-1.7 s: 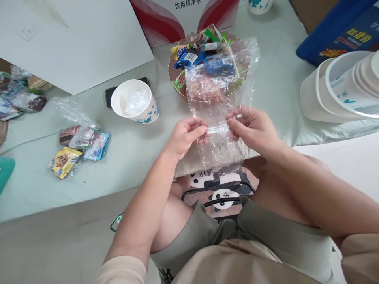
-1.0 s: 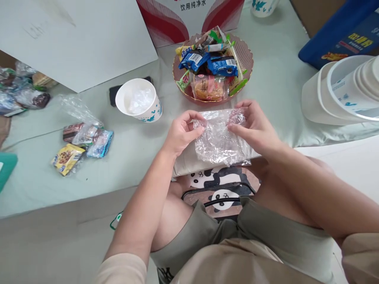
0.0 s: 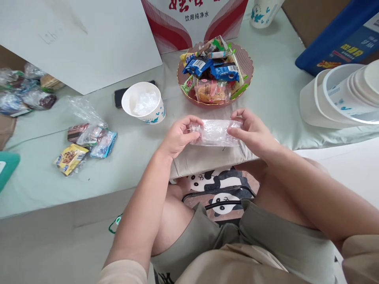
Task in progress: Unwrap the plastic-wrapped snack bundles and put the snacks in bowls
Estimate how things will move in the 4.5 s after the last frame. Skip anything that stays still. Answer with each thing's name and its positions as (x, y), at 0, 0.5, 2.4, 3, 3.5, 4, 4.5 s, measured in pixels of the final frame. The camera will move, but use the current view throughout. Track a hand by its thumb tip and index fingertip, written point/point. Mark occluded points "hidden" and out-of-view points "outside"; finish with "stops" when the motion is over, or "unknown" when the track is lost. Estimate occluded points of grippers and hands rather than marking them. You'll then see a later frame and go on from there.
clear plastic wrap sheet: (216, 133) (204, 131) hidden hidden hidden hidden hidden
green-edged snack packet: (91, 136) (91, 136) hidden (218, 151) (207, 134) (210, 137) (210, 139)
clear plastic wrap sheet: (86, 118) (86, 118) hidden (212, 134) (210, 131) (212, 135) (211, 138)
white utility knife: hidden (248, 143) (248, 143) (248, 143) (248, 143) (246, 126) (257, 128)
left hand: (202, 135)/(202, 126) (207, 136)/(208, 128) (119, 126)/(123, 130) (212, 137)/(217, 133) (205, 137)/(215, 126) (217, 148)/(217, 148) (213, 152)/(205, 118)
right hand: (226, 129)/(227, 123) (205, 136)/(202, 134) unknown

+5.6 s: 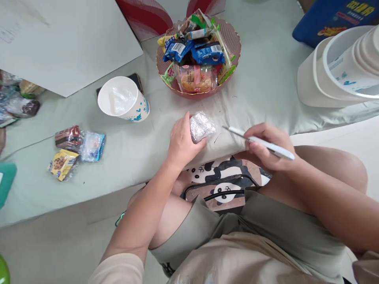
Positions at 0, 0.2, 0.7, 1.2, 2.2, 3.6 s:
green-edged snack packet: (201, 128) (203, 131) (200, 133) (191, 133) (202, 131) (197, 130)
clear plastic wrap sheet: (202, 126) (204, 129) (198, 130) (185, 130) (204, 132) (191, 146)
white utility knife: (262, 144) (248, 113) (226, 109) stops
left hand: (205, 138)/(192, 111) (205, 149)/(205, 120) (187, 120)/(190, 128) (162, 125)/(157, 117) (175, 130)/(176, 133) (184, 134)/(179, 136)
right hand: (244, 143)/(242, 139) (249, 124)/(239, 112) (220, 141)/(211, 133) (207, 139)/(196, 122) (229, 125)/(224, 126) (200, 135)/(197, 118)

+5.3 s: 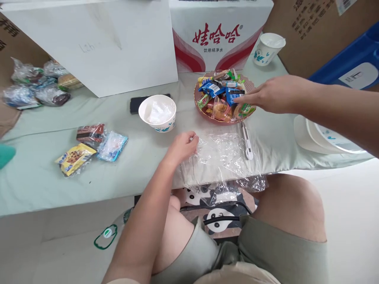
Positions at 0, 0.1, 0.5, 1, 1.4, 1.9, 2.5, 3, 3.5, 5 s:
clear plastic wrap sheet: (222, 162) (223, 163) (224, 162) (219, 163) (212, 170) (217, 153) (226, 147) (228, 154) (227, 151) (256, 164)
left hand: (197, 137)/(196, 146) (198, 138)/(196, 146) (201, 137)/(197, 146) (201, 138)/(198, 147) (199, 145)/(198, 149) (184, 120)/(184, 126) (173, 110)/(178, 121) (191, 129)/(189, 126) (194, 129)/(186, 112) (230, 149)/(230, 151)
right hand: (301, 44)/(270, 81) (309, 47)/(274, 87) (220, 87)/(204, 90) unknown

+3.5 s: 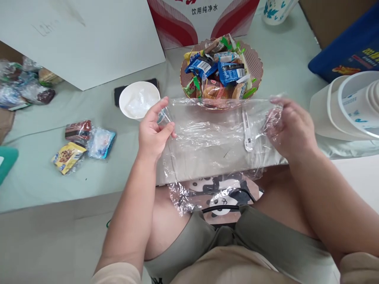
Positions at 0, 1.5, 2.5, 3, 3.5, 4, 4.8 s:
clear plastic wrap sheet: (218, 146) (252, 160) (240, 148) (225, 136) (211, 141) (209, 159) (226, 135)
left hand: (178, 122)/(169, 102) (218, 145)/(220, 147) (180, 119)/(180, 121) (172, 111)/(182, 110) (179, 135)/(180, 108) (165, 114)/(184, 109) (209, 136)/(206, 134)
right hand: (271, 111)/(270, 108) (262, 120)/(257, 112) (311, 135)/(296, 141) (269, 138)/(279, 127) (282, 123)/(288, 106) (212, 156)/(219, 152) (244, 132)/(236, 134)

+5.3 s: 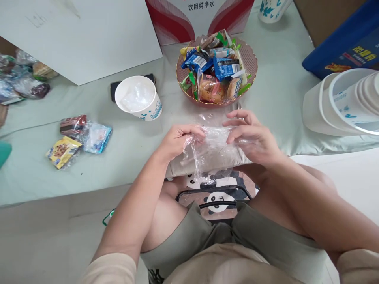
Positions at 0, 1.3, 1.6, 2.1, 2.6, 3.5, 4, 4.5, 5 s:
clear plastic wrap sheet: (214, 148) (222, 133) (220, 142) (214, 145) (221, 147) hidden hidden hidden hidden
light blue snack packet: (97, 137) (97, 137) (97, 137) (97, 137) (97, 137) (97, 137) (97, 137) (102, 142) (149, 137)
clear plastic wrap sheet: (96, 136) (96, 136) (96, 136) (96, 136) (96, 136) (96, 136) (96, 136) (101, 142) (148, 138)
left hand: (204, 138)/(204, 137) (212, 141)/(212, 133) (199, 132)/(196, 133) (206, 142)/(206, 134) (220, 146)/(221, 132) (101, 126)/(94, 132) (106, 124)/(99, 136) (141, 130)/(128, 139) (152, 115)/(167, 132)
right hand: (225, 142)/(225, 144) (226, 133)/(228, 132) (241, 130)/(237, 134) (219, 152)/(221, 148) (223, 146)/(221, 148) unknown

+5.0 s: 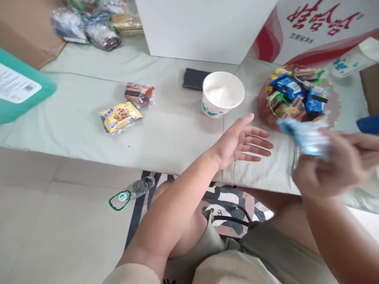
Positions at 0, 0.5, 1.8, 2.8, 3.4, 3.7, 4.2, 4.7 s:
white utility knife: (301, 150) (301, 150) (296, 170) (327, 154) stops
light blue snack packet: (214, 131) (276, 147) (259, 143) (276, 154) (285, 157) (283, 157) (295, 159) (284, 163)
clear plastic wrap sheet: (214, 132) (275, 148) (260, 143) (266, 139) (278, 154) (272, 148) (282, 160) (275, 174)
left hand: (263, 117)/(265, 137) (279, 151)/(271, 131) (254, 142)/(250, 131) (257, 135)/(257, 135) (256, 134)/(251, 130) (252, 122)/(244, 116) (256, 161)/(252, 162) (256, 168)/(262, 146)

